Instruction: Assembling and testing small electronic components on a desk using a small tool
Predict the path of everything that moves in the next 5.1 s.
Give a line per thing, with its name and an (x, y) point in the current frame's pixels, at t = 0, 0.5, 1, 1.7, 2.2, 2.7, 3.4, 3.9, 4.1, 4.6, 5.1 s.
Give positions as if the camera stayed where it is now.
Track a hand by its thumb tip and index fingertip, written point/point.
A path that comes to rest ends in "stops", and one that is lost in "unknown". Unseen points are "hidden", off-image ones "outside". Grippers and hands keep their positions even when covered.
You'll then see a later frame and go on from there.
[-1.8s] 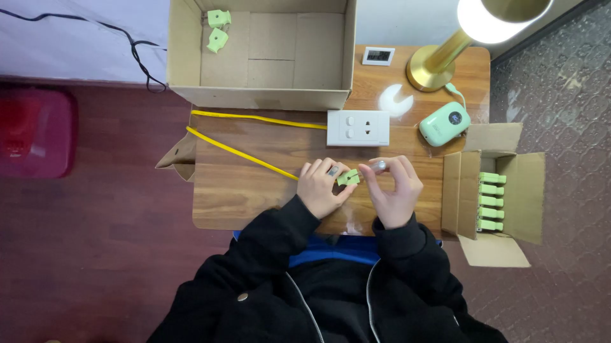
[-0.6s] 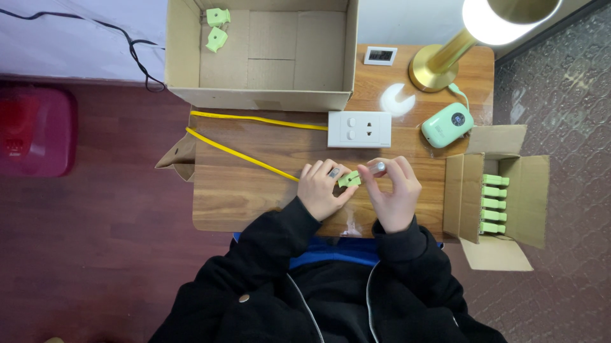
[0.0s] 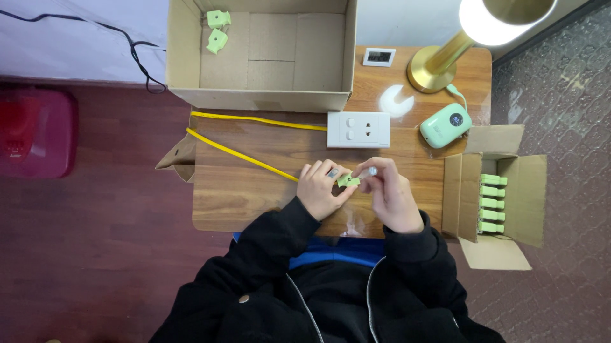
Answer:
right hand: (368, 173)/(362, 166) (372, 174)/(358, 154) (371, 172)/(357, 157) (355, 185)/(370, 176) (352, 187)/(368, 179) (355, 186)/(365, 170) (355, 185)/(362, 177) (355, 186)/(367, 177) (374, 175)/(359, 162) (364, 178)/(360, 170) (350, 188)/(366, 181)

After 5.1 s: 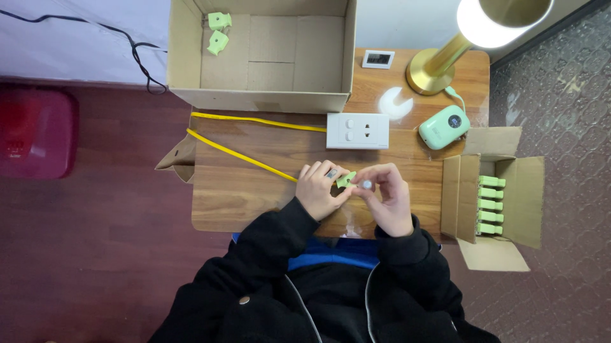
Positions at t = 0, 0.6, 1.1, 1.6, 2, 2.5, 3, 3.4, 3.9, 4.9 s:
clear-handled tester screwdriver: (365, 184) (367, 186) (363, 177) (403, 172) (403, 158) stops
green plug cover: (347, 179) (347, 180) (348, 180) (348, 180) (348, 179) (352, 172) (349, 183) (348, 185) (362, 164) (362, 167)
left hand: (353, 188)/(346, 176) (352, 190)/(346, 176) (353, 188)/(346, 176) (352, 188)/(346, 176) (349, 190)/(346, 174) (354, 181)/(351, 165) (346, 194)/(347, 176) (335, 188)/(333, 185) stops
right hand: (348, 188)/(364, 182) (349, 189)/(369, 184) (367, 176)/(357, 165) (407, 180)/(417, 172) (408, 184)/(411, 178) (376, 179)/(372, 170) (354, 191)/(356, 175) (353, 192)/(353, 176) (367, 173)/(370, 157) (368, 173)/(365, 165)

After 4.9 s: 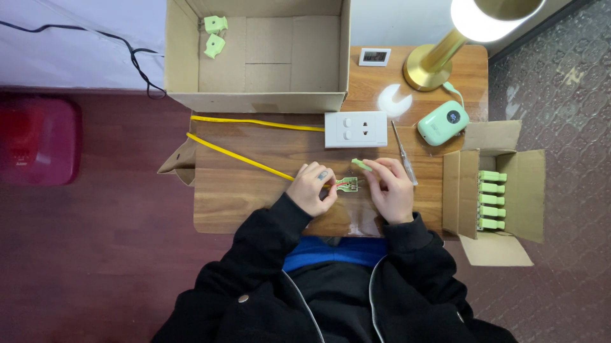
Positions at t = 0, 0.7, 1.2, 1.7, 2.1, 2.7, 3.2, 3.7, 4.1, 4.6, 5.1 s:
green plug cover: (362, 165) (373, 162) stops
metal plug prong: (360, 180) (361, 182) (360, 180) (362, 178) (368, 170) stops
left hand: (335, 187)/(329, 187) (335, 187)/(330, 187) (335, 186)/(329, 186) (335, 186)/(329, 185) (335, 185)/(329, 185) (332, 187)/(329, 185) (325, 191)/(324, 189) (319, 185)/(328, 188) (332, 166)/(335, 163) (338, 159)/(340, 159) (346, 194)/(343, 174)
right hand: (368, 171)/(364, 163) (373, 168)/(374, 165) (362, 181)/(360, 180) (365, 179)/(365, 178) (376, 173)/(375, 172) (362, 187)/(362, 185) (371, 179)/(371, 179) (356, 188)/(358, 176) (356, 191)/(358, 177) (357, 191)/(358, 178) (368, 183)/(368, 180)

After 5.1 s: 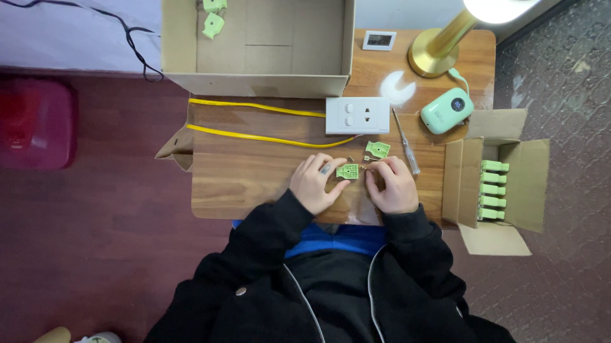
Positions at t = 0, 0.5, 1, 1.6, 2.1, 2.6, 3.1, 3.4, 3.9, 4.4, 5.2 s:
right hand: (369, 171)/(369, 168) (361, 176)/(361, 173) (367, 169)/(366, 167) (374, 162)/(372, 162) (372, 166)/(371, 166) (370, 163)/(370, 162) (370, 165)/(369, 165) (368, 167)/(368, 167) (363, 166)/(361, 166) (375, 158)/(376, 148) (380, 163)/(380, 150)

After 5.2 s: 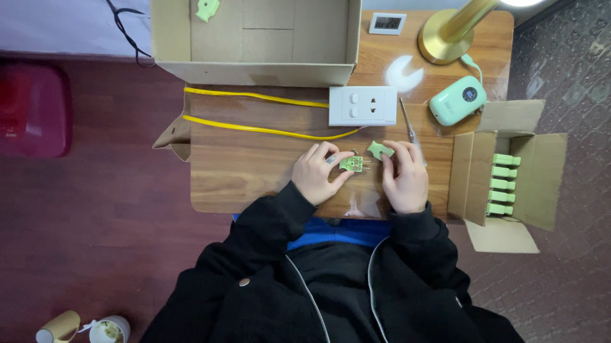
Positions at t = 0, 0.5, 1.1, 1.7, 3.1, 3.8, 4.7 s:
green plug cover: (380, 151) (379, 150) (353, 163) stops
left hand: (351, 173)/(351, 157) (350, 172)/(351, 154) (348, 175)/(351, 153) (347, 173)/(352, 164) (352, 157)/(346, 152) (353, 171)/(348, 166) (345, 176)/(345, 170)
right hand: (385, 156)/(386, 143) (380, 159)/(387, 143) (356, 173)/(355, 157) (359, 173)/(359, 165) stops

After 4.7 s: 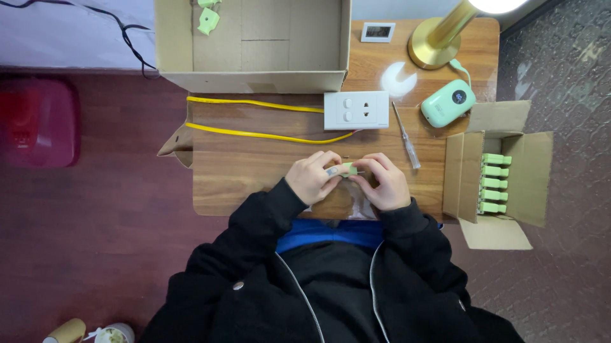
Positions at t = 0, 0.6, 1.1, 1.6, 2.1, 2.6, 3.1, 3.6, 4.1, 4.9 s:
clear-handled tester screwdriver: (406, 137) (406, 137) (406, 137) (406, 137) (406, 137) (406, 137) (406, 137) (421, 149) (372, 167) (370, 165)
green plug cover: (348, 169) (349, 167) (337, 145) (347, 147) (349, 150) (349, 149) (347, 148) (344, 146) stops
green plug body: (348, 171) (349, 168) (337, 146) (346, 148) (349, 151) (349, 151) (347, 149) (344, 147) stops
left hand: (339, 177)/(339, 171) (340, 174)/(344, 168) (326, 150)/(333, 145) (342, 156)/(342, 146) (344, 159)/(346, 149) (344, 160)/(346, 150) (342, 156)/(345, 147) (337, 153)/(341, 145) stops
right hand: (351, 175)/(354, 164) (359, 168)/(362, 157) (351, 157)/(351, 157) (356, 154)/(358, 155) (353, 154)/(359, 156) (353, 152)/(357, 155) (378, 148)/(379, 145) (420, 156)/(427, 157) (385, 178)/(383, 171) (379, 175)/(375, 162)

